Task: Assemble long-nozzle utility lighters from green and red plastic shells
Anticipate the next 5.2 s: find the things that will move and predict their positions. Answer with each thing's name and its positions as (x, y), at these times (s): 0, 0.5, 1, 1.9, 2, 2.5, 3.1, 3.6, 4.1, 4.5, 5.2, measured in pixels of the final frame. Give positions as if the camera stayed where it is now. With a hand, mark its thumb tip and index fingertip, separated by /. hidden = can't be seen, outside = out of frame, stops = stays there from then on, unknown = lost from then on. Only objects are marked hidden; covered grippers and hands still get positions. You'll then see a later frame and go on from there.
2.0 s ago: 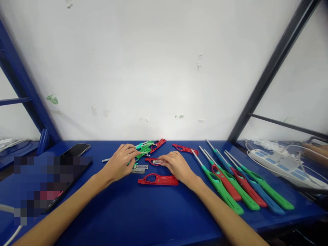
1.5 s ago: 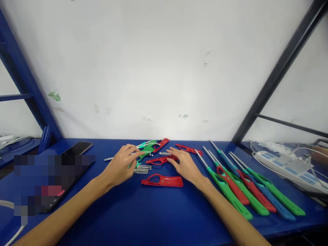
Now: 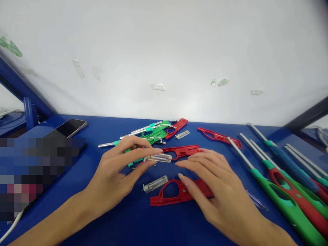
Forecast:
clear plastic fuel tank: (159, 158) (167, 181) (169, 188) (172, 185) (171, 185) (166, 179) (154, 169) (152, 170) (152, 166) (151, 166) (155, 160)
left hand: (152, 159)/(162, 152) (166, 176)/(172, 158) (170, 186)/(176, 166) (176, 193)/(171, 175) (175, 193)/(170, 175) (165, 170)/(163, 161) (160, 160)/(155, 152) (158, 159)/(156, 152) (157, 156)/(156, 148) (158, 156)/(157, 149) (160, 160)/(167, 154)
right hand: (184, 176)/(177, 168) (172, 198)/(171, 192) (166, 209)/(166, 197) (181, 197)/(177, 207) (181, 196)/(176, 207) (176, 198)/(166, 201) (178, 200)/(162, 198) (178, 193)/(169, 200) (177, 196)/(171, 205) stops

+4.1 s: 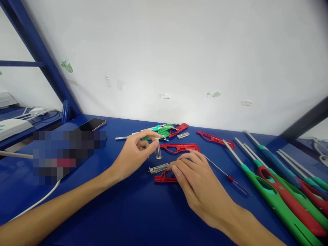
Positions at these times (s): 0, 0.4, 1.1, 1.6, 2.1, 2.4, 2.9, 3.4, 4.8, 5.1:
clear plastic fuel tank: (158, 149) (158, 149) (161, 144) (160, 158) (169, 154) (172, 151) (173, 151) (175, 155) (173, 158) (172, 158)
left hand: (163, 141)/(162, 138) (163, 140)/(162, 138) (165, 143)/(170, 142) (167, 152)/(170, 152) (167, 146)/(164, 146) (168, 149)/(162, 148) (169, 151)/(162, 150) (169, 152)/(166, 150) (122, 165)/(122, 166) (117, 165)/(118, 166)
right hand: (175, 169)/(171, 178) (175, 169)/(171, 178) (174, 170)/(171, 179) (175, 171)/(170, 180) (172, 169)/(175, 164) (181, 158)/(182, 156) (183, 156)/(183, 155) (177, 162)/(177, 153) (181, 162)/(173, 159) (181, 161)/(172, 160)

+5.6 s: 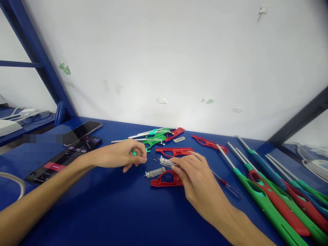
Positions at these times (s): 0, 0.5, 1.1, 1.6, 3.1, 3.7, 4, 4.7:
clear plastic fuel tank: (168, 163) (168, 163) (170, 162) (169, 163) (172, 161) (169, 165) (169, 165) (165, 169)
left hand: (149, 164)/(141, 164) (163, 162)/(156, 168) (165, 164)/(157, 169) (165, 165)/(155, 171) (165, 167)/(156, 172) (165, 169)/(157, 173) (164, 165)/(155, 172) (160, 172)/(154, 174)
right hand: (176, 166)/(168, 164) (174, 166)/(170, 166) (177, 164)/(171, 163) (177, 164)/(170, 164) (180, 162)/(172, 159) (179, 164)/(170, 162) (179, 165)/(170, 162) (179, 173)/(165, 165)

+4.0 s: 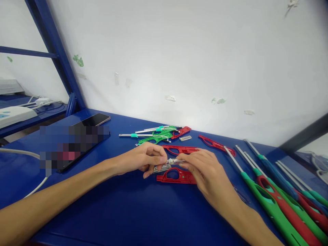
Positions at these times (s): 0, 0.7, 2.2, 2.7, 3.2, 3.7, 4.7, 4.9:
clear plastic fuel tank: (176, 161) (172, 166) (170, 160) (174, 164) (168, 168) (167, 163) (174, 166) (174, 166)
clear plastic fuel tank: (162, 168) (162, 168) (162, 168) (174, 166) (186, 163) stops
left hand: (172, 161)/(161, 167) (168, 167)/(161, 169) (169, 160)/(171, 160) (177, 163)/(178, 147) (176, 160)/(171, 159) (169, 158)/(162, 156) (168, 163)/(169, 167) (167, 161)/(166, 167)
right hand: (186, 162)/(177, 159) (186, 170)/(171, 162) (182, 169)/(175, 161) (175, 174)/(174, 173) (190, 162)/(187, 162) (202, 158)/(196, 160) (185, 190)/(186, 187) (184, 189)/(184, 182)

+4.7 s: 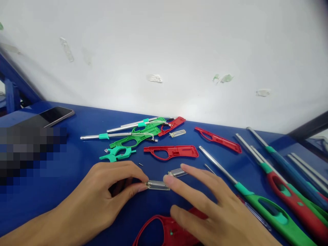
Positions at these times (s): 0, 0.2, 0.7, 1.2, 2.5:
clear plastic fuel tank: (178, 133) (178, 133) (178, 133) (178, 133) (180, 141)
left hand: (148, 181)/(151, 187) (147, 178)/(146, 186) (143, 178)/(144, 187) (145, 182)/(152, 183) (143, 183)/(152, 186)
right hand: (175, 220)/(176, 215) (172, 227)/(174, 207) (179, 205)/(175, 203) (201, 143)/(185, 140) (181, 135)/(180, 142)

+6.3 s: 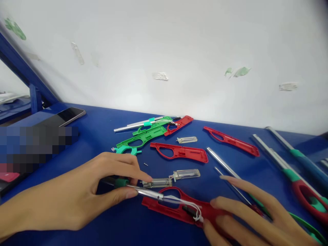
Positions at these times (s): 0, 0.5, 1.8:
red plastic lighter shell half: (187, 208) (191, 209) (182, 234)
metal nozzle tube with green collar and wires: (145, 192) (139, 196) (139, 173)
left hand: (128, 191)/(143, 177) (131, 195)/(139, 196) (135, 173)/(137, 175)
right hand: (215, 224)/(204, 225) (219, 231)/(206, 229) (201, 168)/(193, 150)

